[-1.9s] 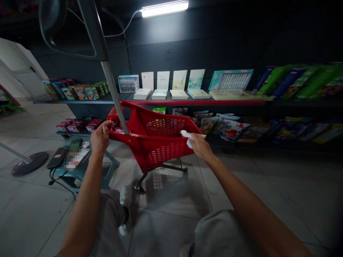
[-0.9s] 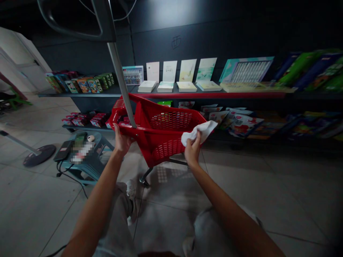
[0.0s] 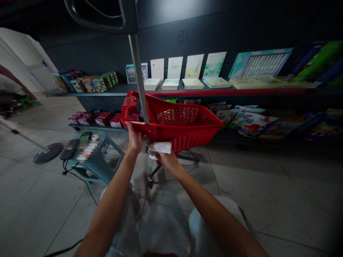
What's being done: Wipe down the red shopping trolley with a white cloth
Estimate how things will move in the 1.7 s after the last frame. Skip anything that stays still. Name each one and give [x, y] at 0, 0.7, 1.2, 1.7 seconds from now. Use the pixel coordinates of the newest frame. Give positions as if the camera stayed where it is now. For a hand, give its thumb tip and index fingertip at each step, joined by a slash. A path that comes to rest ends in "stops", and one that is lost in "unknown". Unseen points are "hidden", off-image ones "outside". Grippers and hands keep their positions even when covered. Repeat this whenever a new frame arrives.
white cloth: [160, 148] [221, 138] [201, 141] [166, 149]
left hand: [125, 122]/[144, 120] [154, 130]/[148, 124] [158, 136]/[154, 135] [157, 135]/[153, 135]
right hand: [154, 154]/[152, 147] [219, 138]/[227, 135] [192, 140]/[197, 138] [162, 151]/[164, 148]

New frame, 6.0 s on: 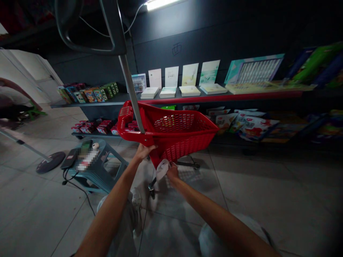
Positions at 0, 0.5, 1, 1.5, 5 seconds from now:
red shopping trolley: [167, 133] [168, 134] [167, 135] [164, 137] [163, 139]
white cloth: hidden hidden hidden [188, 143] [195, 151]
left hand: [159, 146]/[152, 144] [160, 147]/[152, 145] [159, 147]/[152, 146] [158, 148]/[151, 145] [165, 153]/[154, 138]

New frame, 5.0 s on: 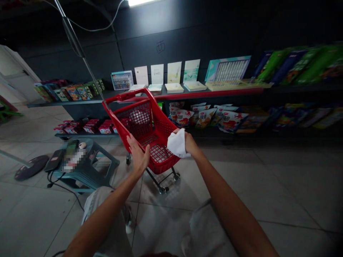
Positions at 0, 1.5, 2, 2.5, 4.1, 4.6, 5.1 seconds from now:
white cloth: [178, 143] hidden [162, 155] hidden hidden [170, 173] [185, 156]
left hand: [151, 147]/[140, 134] [157, 155]/[159, 151] [154, 157]/[157, 152] [153, 156]/[156, 154] [155, 153]/[157, 159] [155, 154]/[158, 159] [162, 158]/[162, 161]
right hand: [173, 139]/[171, 137] [157, 161]/[157, 163] [157, 152]/[163, 156] [162, 155]/[164, 153] unknown

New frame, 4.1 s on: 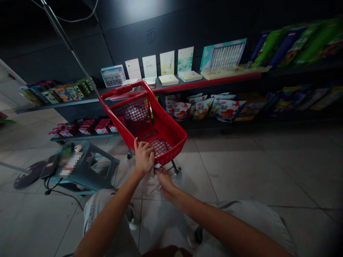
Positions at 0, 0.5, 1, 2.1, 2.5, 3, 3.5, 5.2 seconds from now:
red shopping trolley: [148, 127] [148, 127] [148, 126] [144, 134] [150, 137] [155, 138] [158, 141] [160, 148]
white cloth: hidden [170, 169] [183, 150] [170, 137] [170, 128] [173, 106] [175, 105] [154, 121]
left hand: [152, 151]/[155, 156] [153, 151]/[156, 156] [160, 154]/[161, 158] [158, 173]/[149, 170] [155, 178]/[146, 176] [157, 186]/[151, 181] [140, 141]/[132, 127] [137, 141]/[131, 126]

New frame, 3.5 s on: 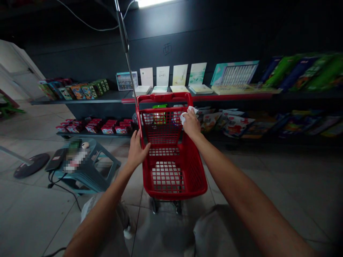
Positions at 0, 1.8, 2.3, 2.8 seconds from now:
red shopping trolley: [168, 148] [170, 155] stops
white cloth: [187, 115] [164, 127] [167, 123] [169, 119]
right hand: [186, 120]/[181, 116] [172, 124]/[172, 119] unknown

